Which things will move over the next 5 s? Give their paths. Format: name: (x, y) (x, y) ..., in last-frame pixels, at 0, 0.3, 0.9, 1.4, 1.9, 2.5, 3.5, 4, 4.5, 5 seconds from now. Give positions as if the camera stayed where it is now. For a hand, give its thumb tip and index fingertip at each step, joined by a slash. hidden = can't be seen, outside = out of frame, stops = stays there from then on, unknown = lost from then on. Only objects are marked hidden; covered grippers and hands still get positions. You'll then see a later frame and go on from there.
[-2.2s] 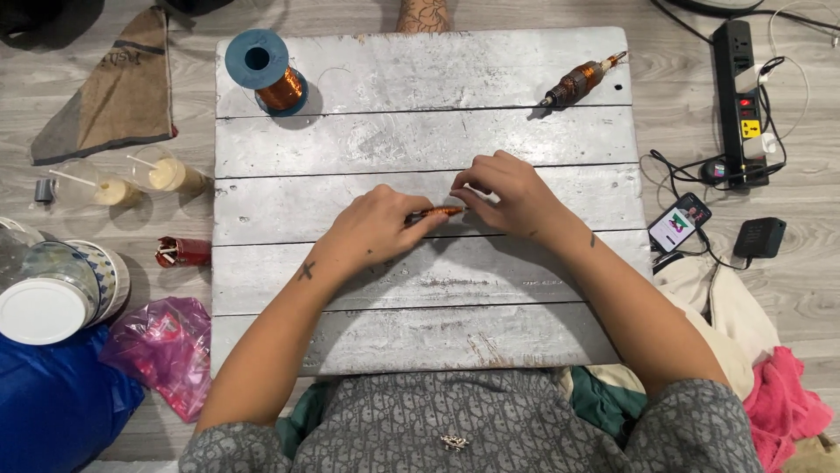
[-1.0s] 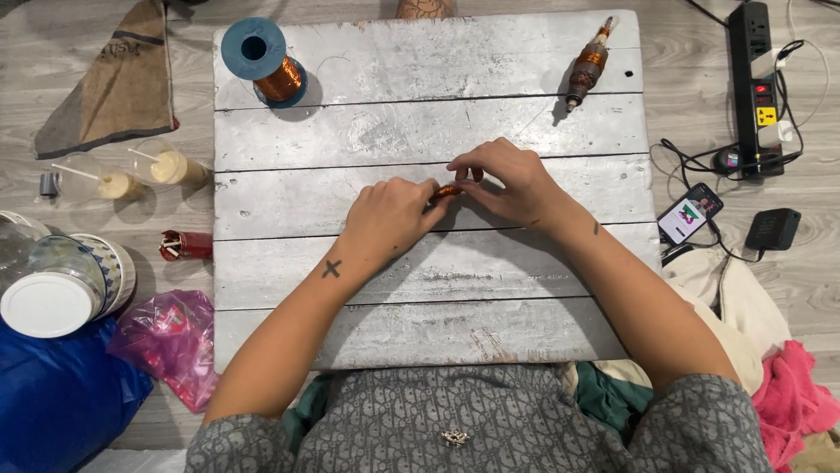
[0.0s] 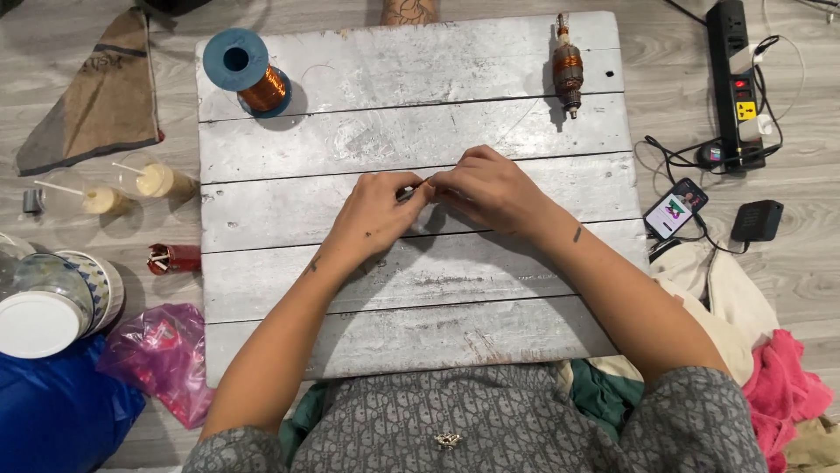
motor armature with copper windings: (567, 70) (567, 70) (568, 67) (571, 72) (564, 77) (549, 74) (569, 51) (569, 56) (593, 44) (564, 57)
thin metal tool wound with copper wire: (419, 188) (426, 176) (424, 172) (416, 172) (291, 144) (193, 134) (165, 166) (66, 156) hidden hidden
left hand: (427, 187)/(425, 199) (430, 177)/(420, 197) (429, 179)/(412, 188) (423, 176)/(405, 183) (293, 153)/(289, 164) (191, 146)/(203, 178) (168, 175)/(179, 203) (62, 168)/(96, 198) unknown
right hand: (440, 190)/(429, 181) (466, 177)/(457, 164) (584, 54)/(556, 49) (580, 62)/(570, 50) (579, 77)/(575, 58) (561, 85)/(546, 63) (564, 84)/(572, 63) (587, 64)/(588, 41) (597, 65)/(604, 43) (563, 77)/(581, 56)

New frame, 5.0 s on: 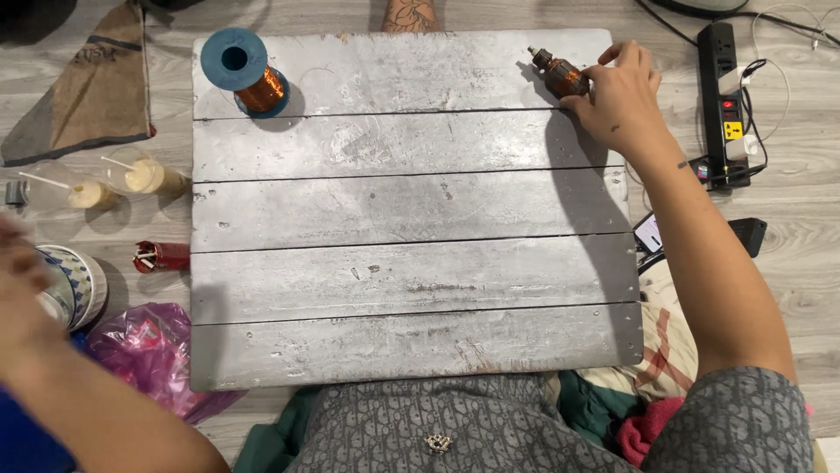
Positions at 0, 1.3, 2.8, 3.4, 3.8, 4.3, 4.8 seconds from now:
thin metal tool wound with copper wire: hidden (440, 230) (447, 249) (450, 260) (415, 185) (446, 243) (425, 218)
left hand: (13, 205)/(39, 204) (431, 233)/(419, 238) (426, 256)/(429, 268) (423, 260)/(431, 275) (398, 208)/(407, 222) (423, 252)/(427, 263) (401, 237)/(411, 253)
right hand: (563, 97)/(581, 79) (449, 209)/(447, 205) (441, 212)/(438, 209) (439, 212)/(434, 208) (435, 231)/(433, 230) (436, 215)/(433, 211) (436, 215)/(430, 214)

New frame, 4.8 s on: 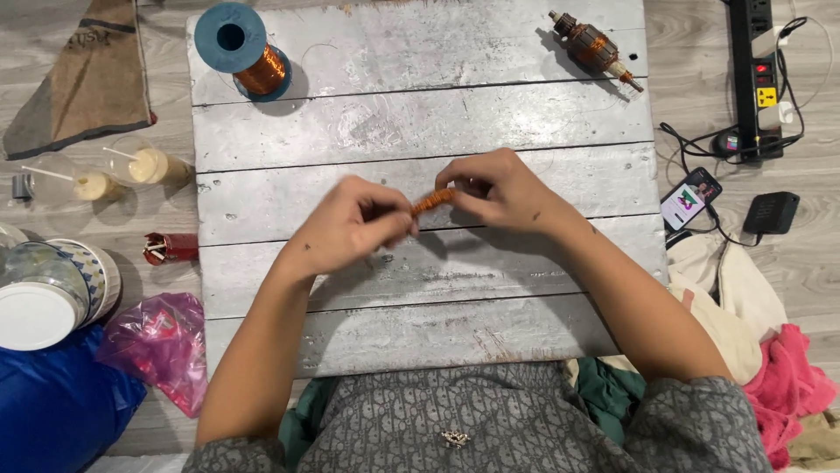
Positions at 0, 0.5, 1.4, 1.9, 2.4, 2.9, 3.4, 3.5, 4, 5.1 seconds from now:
thin metal tool wound with copper wire: (430, 201) (421, 166) (442, 229) (429, 168) (434, 210) (454, 227) (426, 171) (436, 189) (430, 165) (437, 175)
left hand: (405, 223)/(417, 239) (403, 195)/(412, 205) (416, 234)/(430, 246) (412, 195)/(423, 205) (427, 215)/(434, 222) (427, 236)/(436, 248) (409, 197)/(417, 210) (416, 214)/(428, 226) (414, 193)/(419, 212) (418, 199)/(423, 216)
right hand: (443, 197)/(436, 195) (432, 210)/(425, 208) (442, 211)/(444, 212) (447, 216)/(443, 215) (441, 208)/(443, 208) (449, 185)/(445, 187) (445, 212)/(436, 211) (449, 211)/(434, 204) (439, 209)/(444, 209) (436, 201)/(448, 205)

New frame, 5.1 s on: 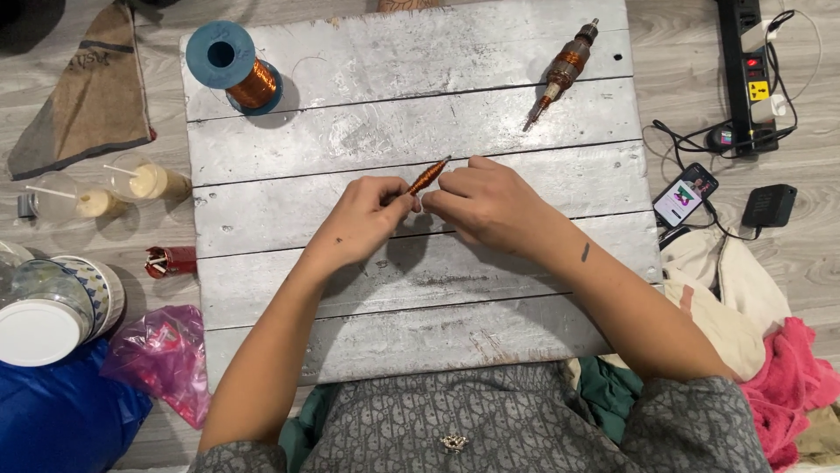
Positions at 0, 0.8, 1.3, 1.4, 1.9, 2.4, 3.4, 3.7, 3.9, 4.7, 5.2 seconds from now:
thin metal tool wound with copper wire: (425, 179) (441, 186) (453, 207) (446, 203) (355, 158) (330, 156) (8, 238) (75, 239) (282, 210) (441, 241) (417, 181)
left hand: (406, 203)/(413, 219) (429, 203)/(433, 209) (440, 220)/(437, 228) (433, 215)/(431, 224) (346, 181)/(350, 181) (318, 177)/(321, 177) (18, 258)/(47, 270) (92, 254)/(100, 266) (274, 229)/(283, 223) (418, 246)/(408, 270) (398, 204)/(406, 224)
right hand: (423, 204)/(436, 207) (595, 79)/(554, 51) (575, 74)/(557, 43) (568, 71)/(565, 36) (586, 86)/(563, 39) (578, 74)/(561, 44) (570, 65)/(561, 26) (578, 76)/(564, 20) (506, 125)/(497, 71) (434, 220)/(428, 215) (431, 218)/(427, 217)

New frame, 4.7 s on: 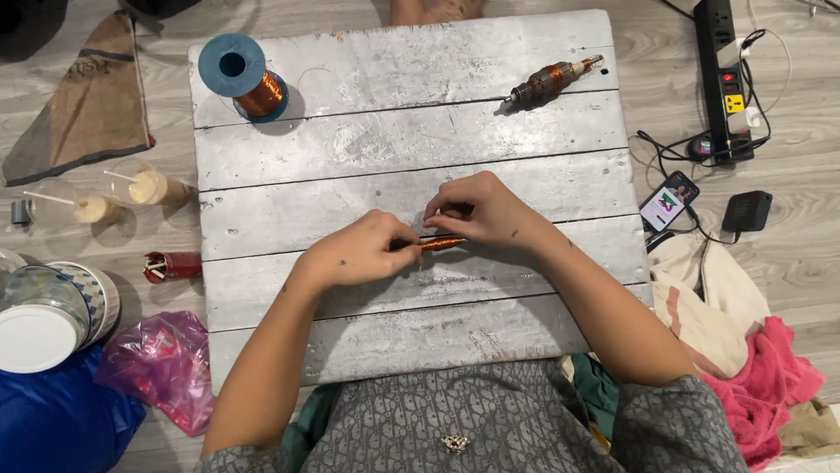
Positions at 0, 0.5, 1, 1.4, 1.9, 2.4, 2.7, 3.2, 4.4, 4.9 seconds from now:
thin metal tool wound with copper wire: (438, 243) (415, 185) (431, 200) (442, 245) (410, 177) (424, 203) (422, 183) (430, 192) (456, 244) (430, 174)
left hand: (415, 248)/(406, 272) (397, 206)/(404, 226) (414, 218)/(420, 236) (424, 248)/(427, 270) (393, 198)/(402, 221) (410, 217)/(412, 242) (408, 206)/(414, 227) (417, 212)/(424, 230) (432, 243)/(432, 260) (429, 198)/(433, 205)
right hand: (432, 223)/(426, 218) (429, 220)/(425, 219) (434, 227)/(424, 225) (449, 220)/(438, 215) (433, 231)/(424, 230) (438, 227)/(433, 224) (440, 221)/(433, 222) (446, 225)/(442, 224) (452, 213)/(449, 213) (440, 209)/(439, 203)

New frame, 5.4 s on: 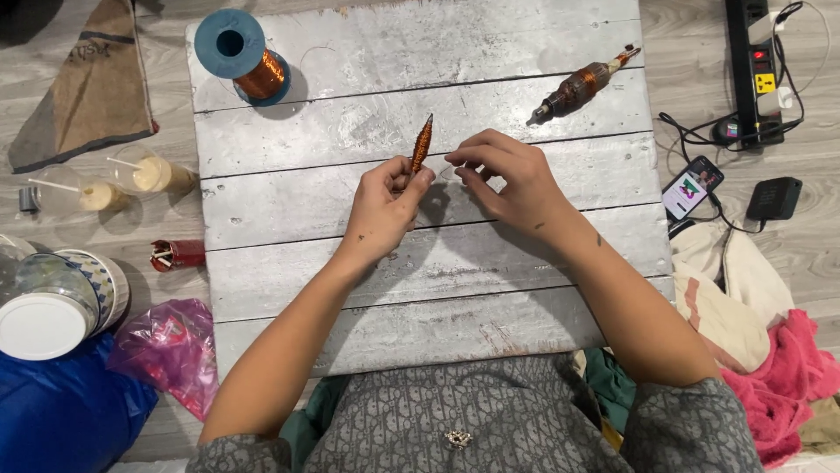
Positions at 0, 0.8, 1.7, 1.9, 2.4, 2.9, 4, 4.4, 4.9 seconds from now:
thin metal tool wound with copper wire: (421, 147) (425, 152) (423, 150) (426, 150) (431, 154) (437, 157) (384, 121) (344, 105) (397, 138)
left hand: (426, 172)/(430, 185) (444, 183)/(437, 179) (442, 186)/(435, 182) (443, 189)/(436, 184) (444, 194)/(436, 190) (446, 196)/(440, 190) (379, 140)/(387, 164) (340, 125)/(350, 149) (385, 157)/(398, 179)
right hand: (462, 167)/(449, 157) (467, 154)/(464, 152) (490, 171)/(472, 169) (483, 167)/(478, 172) (485, 167)/(471, 169) (499, 178)/(476, 166) (486, 177)/(482, 190) (475, 171)/(475, 169) (460, 208)/(476, 127)

